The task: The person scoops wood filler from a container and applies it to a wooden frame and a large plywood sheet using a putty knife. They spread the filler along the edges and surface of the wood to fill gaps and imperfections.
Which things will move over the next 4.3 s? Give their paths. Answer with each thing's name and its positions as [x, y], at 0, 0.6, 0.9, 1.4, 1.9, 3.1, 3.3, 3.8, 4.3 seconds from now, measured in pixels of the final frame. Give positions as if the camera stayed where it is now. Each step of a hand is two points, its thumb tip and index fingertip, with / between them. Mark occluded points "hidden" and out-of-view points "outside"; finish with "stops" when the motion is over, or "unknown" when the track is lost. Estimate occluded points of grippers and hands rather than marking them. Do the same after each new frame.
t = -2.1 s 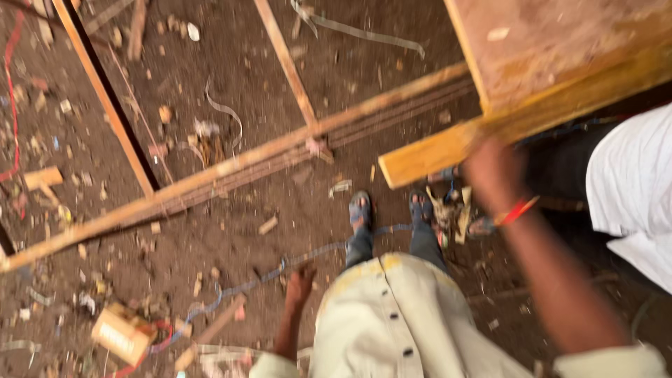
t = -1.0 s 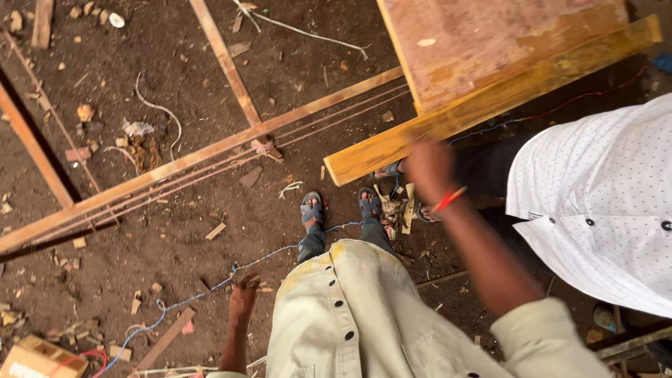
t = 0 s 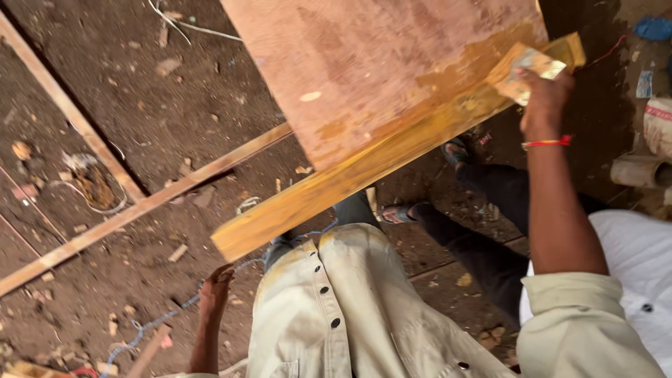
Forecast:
flat metal putty knife: [525, 73] [465, 88] [474, 70] [349, 131] [339, 126] [327, 158] [325, 141] [314, 158] [338, 141]
left hand: [230, 272]/[233, 264] [277, 262]/[281, 251] [276, 254]/[281, 248] [265, 252]/[267, 252] [217, 253]/[223, 255] [197, 159]/[196, 162] stops
right hand: [520, 74]/[530, 62] [460, 86]/[460, 79] [476, 70]/[472, 60] [360, 142]/[345, 133] [338, 131]/[332, 123] [342, 151]/[324, 159] [338, 143]/[322, 151] [326, 144]/[316, 155] [345, 140]/[342, 147]

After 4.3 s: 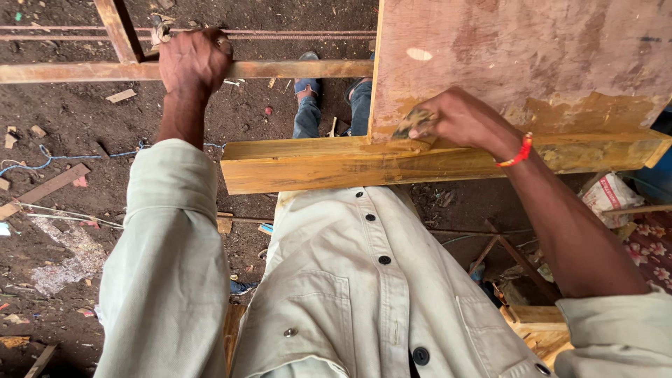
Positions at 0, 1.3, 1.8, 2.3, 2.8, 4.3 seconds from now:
flat metal putty knife: [414, 124] [390, 126] [392, 132] [474, 101] [392, 157] [415, 119]
right hand: [424, 130]/[413, 132] [409, 124]/[399, 122] [426, 125]/[393, 127] [481, 104]/[459, 103] [402, 168]/[389, 152] [416, 120]/[413, 122]

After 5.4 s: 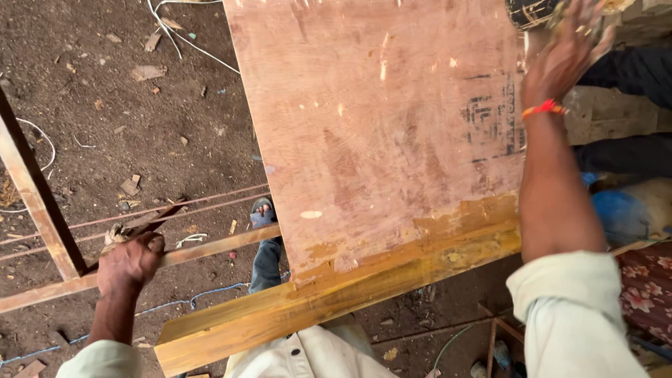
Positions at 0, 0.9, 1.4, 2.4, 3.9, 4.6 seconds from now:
flat metal putty knife: [562, 19] [310, 265] [317, 271] [334, 236] [304, 288] [545, 199]
right hand: [560, 34]/[570, 8] [321, 269]/[317, 271] [323, 275]/[313, 271] [341, 238]/[333, 230] [301, 293]/[295, 285] [554, 207]/[553, 200]

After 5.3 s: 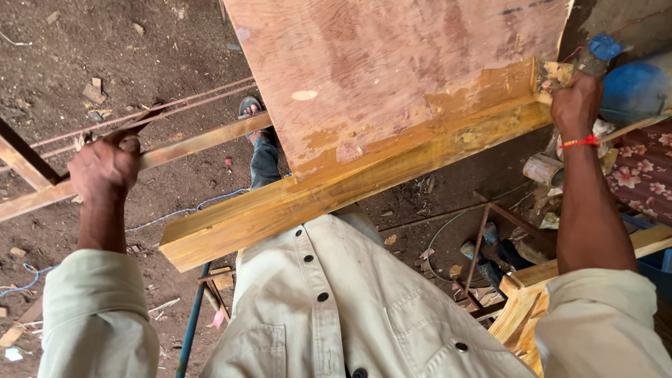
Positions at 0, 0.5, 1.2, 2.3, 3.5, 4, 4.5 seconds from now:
flat metal putty knife: [553, 81] [500, 100] [435, 121] [355, 155] [559, 125] [404, 165] [416, 158]
left hand: [127, 138]/[128, 134] [125, 135]/[129, 132] [128, 135]/[126, 125] [126, 133]/[128, 127] [161, 254]/[165, 234] [197, 271]/[193, 260] [206, 272]/[207, 262]
right hand: [551, 87]/[554, 77] [496, 103]/[505, 96] [443, 127]/[445, 123] [360, 161]/[356, 141] [559, 136]/[562, 122] [416, 172]/[415, 170] [411, 173]/[408, 163]

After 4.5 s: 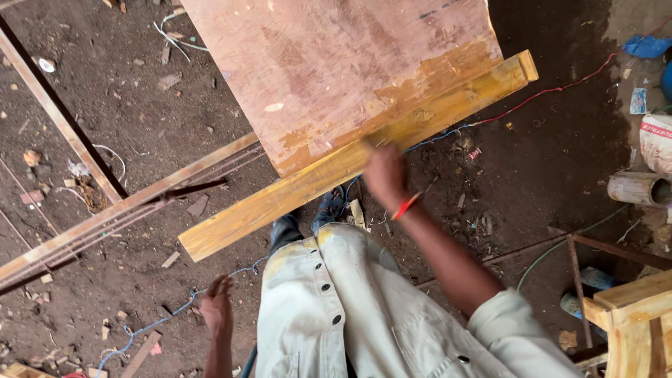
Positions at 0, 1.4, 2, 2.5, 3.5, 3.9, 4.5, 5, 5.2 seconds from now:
flat metal putty knife: [376, 141] [462, 104] [421, 124] [407, 128] [425, 122] [427, 127] [415, 140] [445, 118] [476, 90]
left hand: [222, 280]/[226, 273] [212, 272]/[209, 266] [211, 261]/[210, 259] [212, 253]/[212, 256] [231, 260]/[236, 255] [233, 252]/[240, 247] [234, 260]/[239, 254] [245, 276]/[251, 267] [244, 283]/[250, 275]
right hand: [375, 154]/[372, 148] [459, 116]/[460, 102] [427, 137]/[423, 121] [418, 133]/[415, 118] [434, 132]/[426, 116] [428, 141]/[423, 122] [424, 149]/[413, 129] [442, 140]/[434, 124] [477, 98]/[475, 86]

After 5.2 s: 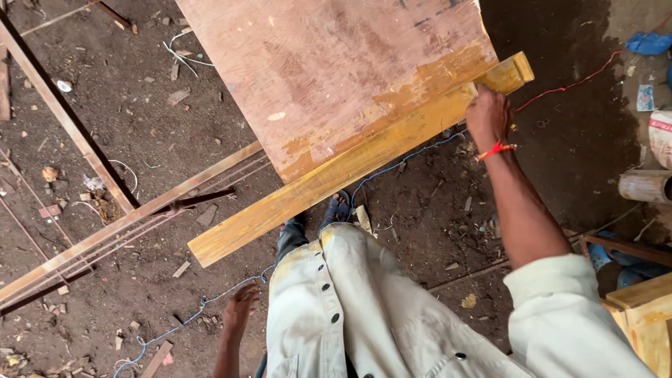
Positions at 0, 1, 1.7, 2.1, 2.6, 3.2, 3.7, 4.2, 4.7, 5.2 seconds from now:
flat metal putty knife: [472, 92] [440, 107] [394, 148] [487, 81] [373, 158] [375, 146] [307, 207] [323, 205] [341, 192] [344, 205]
left hand: [252, 289]/[258, 281] [250, 304]/[257, 295] [240, 297]/[246, 289] [226, 289]/[235, 281] [228, 293]/[235, 287] [184, 292]/[195, 284] [189, 296]/[196, 287] [193, 299]/[199, 290] [219, 318]/[225, 309] [242, 320]/[246, 308]
right hand: [474, 100]/[471, 89] [445, 116]/[432, 103] [404, 154]/[391, 141] [485, 86]/[485, 83] [377, 172]/[366, 152] [381, 156]/[378, 156] [305, 212]/[305, 203] [337, 209]/[315, 200] [352, 197]/[333, 190] [362, 198]/[341, 191]

